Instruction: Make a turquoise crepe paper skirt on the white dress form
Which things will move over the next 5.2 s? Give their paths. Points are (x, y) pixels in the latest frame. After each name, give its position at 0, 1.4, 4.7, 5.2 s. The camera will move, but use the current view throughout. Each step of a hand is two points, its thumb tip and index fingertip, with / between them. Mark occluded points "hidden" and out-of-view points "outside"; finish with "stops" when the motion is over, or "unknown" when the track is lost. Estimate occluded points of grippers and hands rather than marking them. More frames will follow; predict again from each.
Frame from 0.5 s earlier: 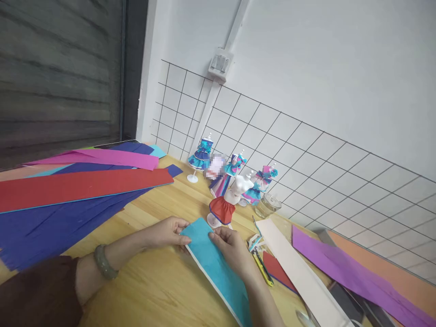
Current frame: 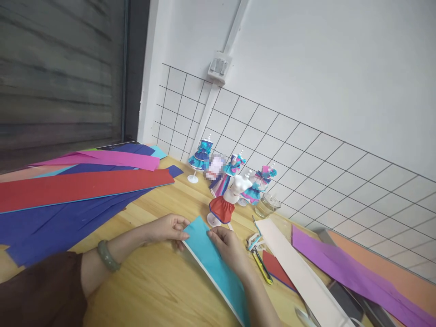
turquoise crepe paper strip: (218, 270) (250, 313) stops
cream crepe paper strip: (299, 272) (299, 272) (345, 323) (347, 323)
left hand: (191, 237)/(194, 234) (190, 220)/(179, 225) (190, 223)/(177, 228) (188, 224)/(175, 228)
right hand: (208, 231)/(211, 243) (265, 233)/(267, 253) (312, 319)/(315, 315) (311, 321)/(313, 319)

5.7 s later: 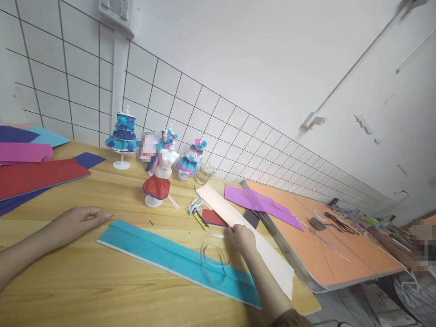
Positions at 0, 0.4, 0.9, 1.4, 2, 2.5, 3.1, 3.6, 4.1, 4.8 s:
cream crepe paper strip: (249, 232) (250, 229) (255, 232) (232, 223) stops
thin roll of white double-sided tape: hidden hidden (237, 223) (209, 229) (189, 182) (212, 163) (188, 168) (186, 170) (176, 175) (181, 190)
right hand: (229, 231)/(232, 228) (229, 228)/(231, 229) (236, 218)/(235, 218) (215, 216)/(212, 220) (188, 200)/(192, 198) (208, 180)/(214, 180) (192, 176)/(195, 176) (190, 177)/(191, 177) (197, 173)/(199, 166) (175, 197)/(184, 212)

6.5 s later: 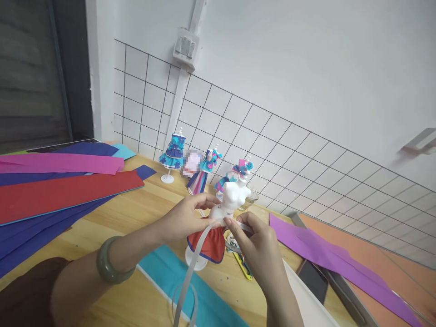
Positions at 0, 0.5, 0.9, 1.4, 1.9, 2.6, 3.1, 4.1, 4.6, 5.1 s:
thin roll of white double-sided tape: (240, 231) (236, 241) (235, 246) (240, 244) (238, 239) (238, 238) (239, 237) (235, 244) (232, 243) (228, 271)
white dress form with red skirt: (215, 226) (216, 229) (213, 229) (212, 230) (213, 234) (213, 232) (213, 235) (211, 240) (208, 242) (205, 253)
left hand: (224, 223)/(225, 204) (224, 222)/(224, 203) (221, 214)/(221, 203) (221, 216)/(221, 206) (222, 217)/(223, 210) (221, 217)/(223, 207) (219, 218)/(224, 210) (216, 220)/(226, 211) (215, 220)/(226, 218) (217, 232)/(232, 211)
right hand: (228, 219)/(237, 235) (227, 220)/(236, 236) (232, 221)/(230, 232) (234, 222)/(232, 234) (234, 223)/(230, 234) (235, 227)/(232, 234) (235, 226)/(228, 231) (230, 231)/(224, 222) (228, 236)/(223, 230) (223, 252)/(237, 261)

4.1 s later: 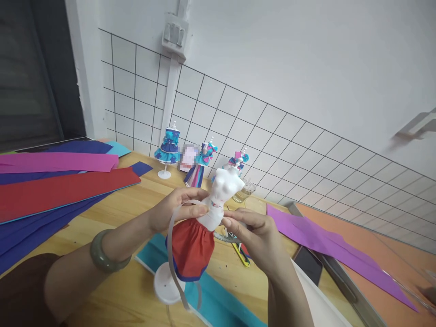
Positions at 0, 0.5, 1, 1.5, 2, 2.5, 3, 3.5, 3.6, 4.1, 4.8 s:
thin roll of white double-sided tape: (228, 232) (225, 231) (220, 256) (231, 242) (232, 236) (228, 237) (242, 228) (240, 224) (240, 224) (237, 221) (239, 229)
white dress form with red skirt: (203, 228) (200, 230) (198, 240) (211, 222) (215, 213) (209, 214) (204, 206) (203, 205) (204, 206) (210, 212) (212, 217)
left hand: (208, 210)/(219, 201) (208, 210)/(219, 208) (209, 221)/(225, 201) (208, 195)/(216, 204) (220, 226)/(215, 205) (219, 220)/(219, 204) (211, 207)/(211, 197) (209, 205)/(209, 193) (212, 206)/(211, 194) (218, 209)/(215, 197) (217, 211)/(215, 200)
right hand: (223, 220)/(217, 211) (221, 224)/(216, 219) (215, 239)/(230, 247) (224, 214)/(224, 220) (226, 207)/(225, 206) (223, 212)/(223, 205) (229, 215)/(227, 220) (233, 214)/(231, 219) (233, 211)/(232, 216) (232, 208)/(230, 216) (231, 213)/(229, 216)

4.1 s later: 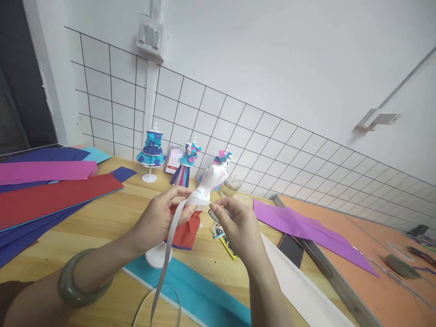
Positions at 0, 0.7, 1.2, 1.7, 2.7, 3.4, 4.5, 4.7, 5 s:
thin roll of white double-sided tape: (219, 216) (220, 224) (219, 236) (215, 237) (215, 229) hidden hidden hidden hidden
white dress form with red skirt: (191, 211) (194, 215) (193, 223) (190, 221) (195, 213) (194, 207) (192, 207) (193, 208) (193, 211)
left hand: (199, 207)/(197, 195) (197, 208)/(196, 199) (196, 209)/(199, 205) (195, 211)/(203, 208) (187, 195)/(189, 204) (196, 213)/(192, 203) (194, 205)/(190, 195) stops
right hand: (213, 205)/(212, 212) (211, 209)/(211, 213) (212, 216)/(203, 221) (206, 215)/(202, 225) (206, 209)/(202, 218) (199, 209)/(197, 215) (211, 209)/(209, 206) (215, 208)/(209, 210) (214, 209)/(211, 205)

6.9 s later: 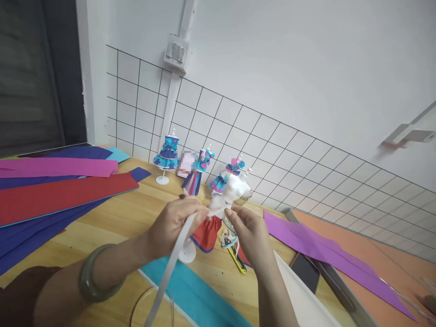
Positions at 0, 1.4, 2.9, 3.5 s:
thin roll of white double-sided tape: (232, 231) hidden (184, 216) (178, 228)
white dress form with red skirt: (213, 216) (200, 207) (178, 191) (178, 200)
left hand: (208, 214)/(213, 225) (204, 211)/(211, 198) (184, 195)/(189, 192) (182, 205)/(188, 202)
right hand: (227, 209)/(221, 207) (213, 211)/(213, 216) (194, 221)/(194, 233) (236, 256)/(231, 265)

